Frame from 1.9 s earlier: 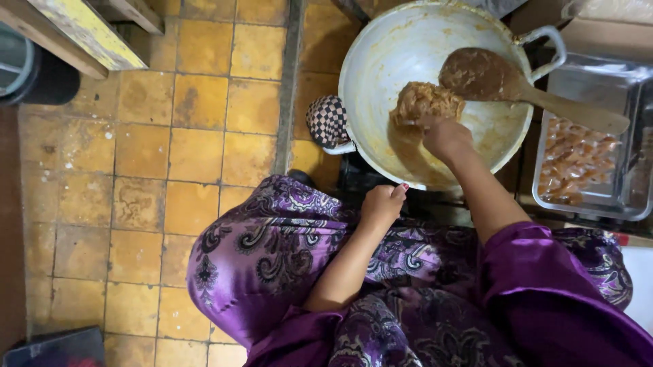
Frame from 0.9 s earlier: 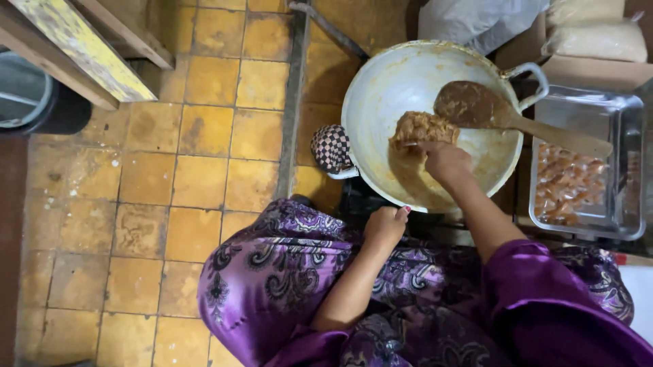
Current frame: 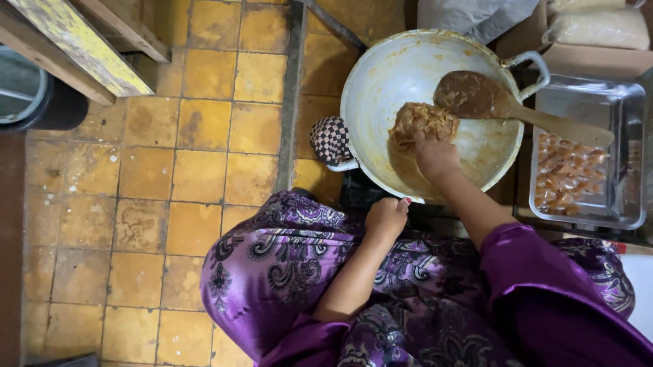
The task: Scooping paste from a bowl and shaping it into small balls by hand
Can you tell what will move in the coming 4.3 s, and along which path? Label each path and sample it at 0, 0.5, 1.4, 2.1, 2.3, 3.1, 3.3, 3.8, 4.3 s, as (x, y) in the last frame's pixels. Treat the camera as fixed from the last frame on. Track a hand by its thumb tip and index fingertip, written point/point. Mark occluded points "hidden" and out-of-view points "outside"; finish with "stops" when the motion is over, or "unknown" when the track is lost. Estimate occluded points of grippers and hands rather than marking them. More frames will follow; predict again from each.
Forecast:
small metal spoon: (418, 140) (413, 132) (428, 138) (427, 145) (421, 158) (425, 154) (423, 157) (430, 168) (501, 155)
left hand: (405, 202)/(404, 214) (406, 200)/(403, 214) (405, 199)/(402, 213) (405, 200)/(399, 214) (405, 200)/(400, 215) (405, 201)/(400, 216) (405, 201)/(400, 217) (409, 208)/(405, 219) (427, 196)/(431, 177)
right hand: (422, 148)/(423, 144) (424, 147)/(423, 138) (431, 146)/(433, 142) (436, 156)/(434, 149) (435, 168)/(436, 162) (433, 165)/(434, 161) (434, 170)/(437, 169) (439, 170)/(438, 171) (506, 176)/(504, 163)

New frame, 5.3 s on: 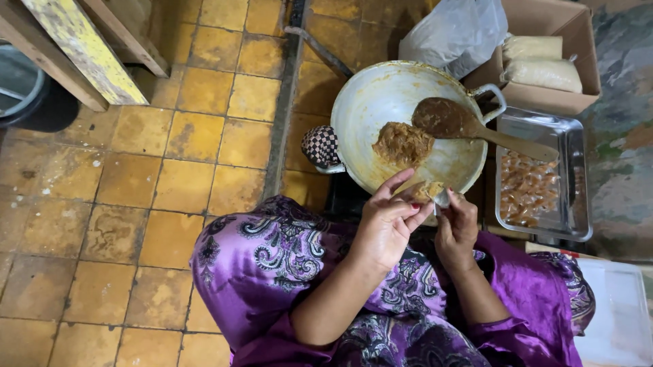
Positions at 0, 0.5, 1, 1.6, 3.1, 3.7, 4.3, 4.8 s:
small metal spoon: (441, 199) (439, 193) (428, 167) (428, 177) stops
small ball of brown paste: (431, 190) (416, 189) (398, 180) (410, 191) (468, 210) (485, 222) (495, 242) (492, 238)
clear plastic wrapper: (413, 193) (406, 190) (392, 183) (411, 197) (470, 217) (493, 229) (494, 242) (492, 238)
left hand: (418, 204)/(411, 172) (412, 197)/(402, 165) (395, 192)/(376, 166) (396, 186)/(398, 180) (472, 222)/(471, 206) (489, 229)/(486, 211) (490, 246)/(496, 226) (491, 240)/(494, 220)
right hand: (441, 210)/(453, 192) (444, 200)/(451, 187) (439, 177)/(439, 165) (423, 203)/(420, 187) (479, 243)/(485, 237) (503, 240)/(506, 238) (507, 245)/(477, 193) (522, 236)/(470, 183)

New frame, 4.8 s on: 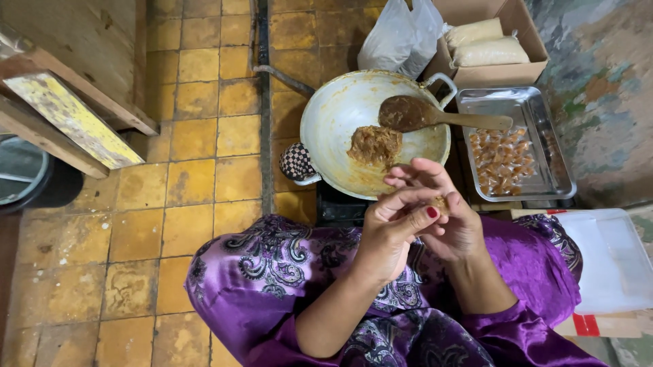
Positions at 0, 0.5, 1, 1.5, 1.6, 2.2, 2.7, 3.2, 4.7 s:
small ball of brown paste: (440, 205) (425, 191) (421, 200) (420, 195) (419, 195) (407, 181) (412, 184) (421, 194) (403, 195)
clear plastic wrapper: (440, 205) (425, 194) (422, 207) (421, 201) (422, 202) (407, 184) (413, 186) (421, 194) (403, 192)
left hand: (436, 206)/(438, 189) (420, 196)/(421, 178) (411, 188)/(416, 185) (412, 184)/(415, 180) (409, 184)/(413, 181) (397, 177)/(400, 167) (401, 182)/(404, 169) (412, 195)/(414, 183) (389, 192)/(391, 177)
right hand: (460, 196)/(414, 162) (446, 197)/(442, 183) (432, 189)/(429, 193) (430, 182)/(424, 185) (429, 182)/(424, 186) (412, 194)/(414, 171) (420, 191)/(419, 175) (427, 201)/(428, 191) (420, 191)/(411, 185)

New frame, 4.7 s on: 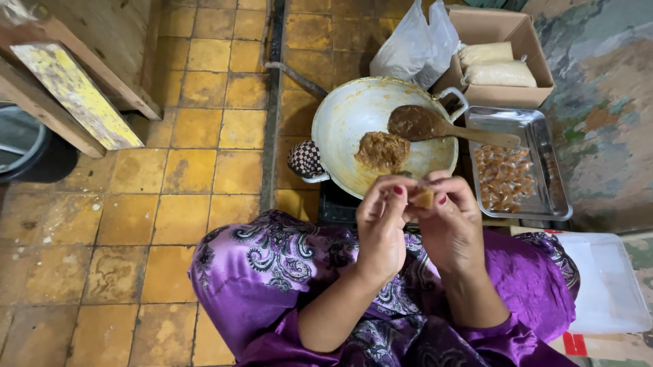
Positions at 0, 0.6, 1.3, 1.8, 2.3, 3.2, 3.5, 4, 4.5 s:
small ball of brown paste: (422, 198) (434, 199) (438, 194) hidden hidden hidden hidden hidden hidden
clear plastic wrapper: (422, 195) (434, 196) (438, 194) hidden hidden hidden hidden hidden hidden
clear plastic wrapper: hidden hidden hidden hidden hidden hidden (547, 255) (476, 249) hidden
left hand: (410, 193)/(412, 180) (431, 204)/(432, 195) (430, 191)/(426, 174) (406, 184)/(407, 173) (390, 176)/(398, 176) (434, 201)/(444, 204) (473, 245)/(479, 228) (458, 228)/(464, 227) (402, 185)/(397, 170)
right hand: (441, 195)/(431, 190) (444, 205)/(437, 202) (449, 190)/(441, 186) (578, 170)/(582, 171) (548, 283)/(562, 268) (642, 271)/(633, 279) (570, 241)/(564, 249) (494, 243)/(490, 247) (602, 273)/(634, 271)

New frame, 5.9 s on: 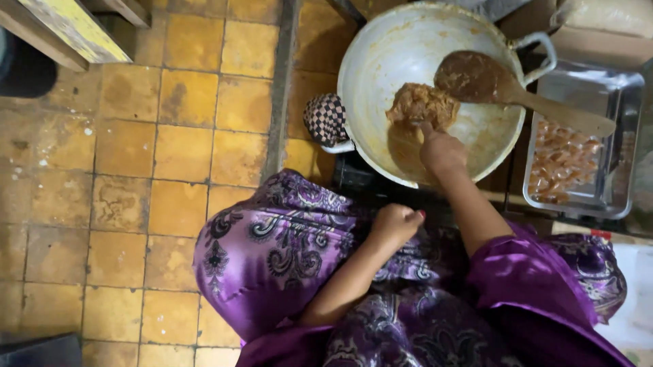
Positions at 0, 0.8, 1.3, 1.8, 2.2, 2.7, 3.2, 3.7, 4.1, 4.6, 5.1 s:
small metal spoon: (420, 125) (421, 139) (423, 136) (422, 135) (426, 141) (428, 138) (422, 144) (418, 138) (426, 137) (432, 146) (431, 136)
left hand: (423, 220)/(420, 226) (401, 196)/(405, 212) (419, 213)/(416, 224) (419, 210)/(416, 221) (421, 211)/(418, 223) stops
right hand: (429, 143)/(424, 132) (428, 148)/(428, 144) (430, 146)/(432, 148) (435, 148)/(423, 137) (433, 150)/(427, 144) (437, 150)/(428, 141) (433, 152)/(424, 146) (433, 145)/(423, 139) (441, 146)/(432, 141) (440, 153)/(431, 147) (440, 147)/(430, 142)

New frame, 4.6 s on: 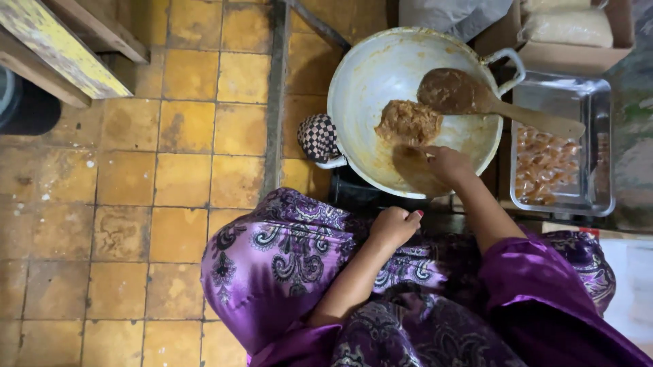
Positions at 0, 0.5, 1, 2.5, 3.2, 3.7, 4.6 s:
small metal spoon: (420, 152) (419, 143) (420, 148) (417, 153) (418, 149) (410, 152) (437, 138)
left hand: (419, 215)/(417, 227) (418, 216)/(416, 227) (420, 217)/(419, 228) (422, 217)/(419, 228) (423, 216)/(421, 226) (419, 224)/(426, 221) (413, 207)/(425, 193)
right hand: (429, 157)/(420, 153) (428, 152)/(419, 148) (432, 165)/(424, 158) (435, 175)/(436, 168) (431, 166)/(432, 161) (431, 154)/(421, 155) (458, 154)/(443, 141)

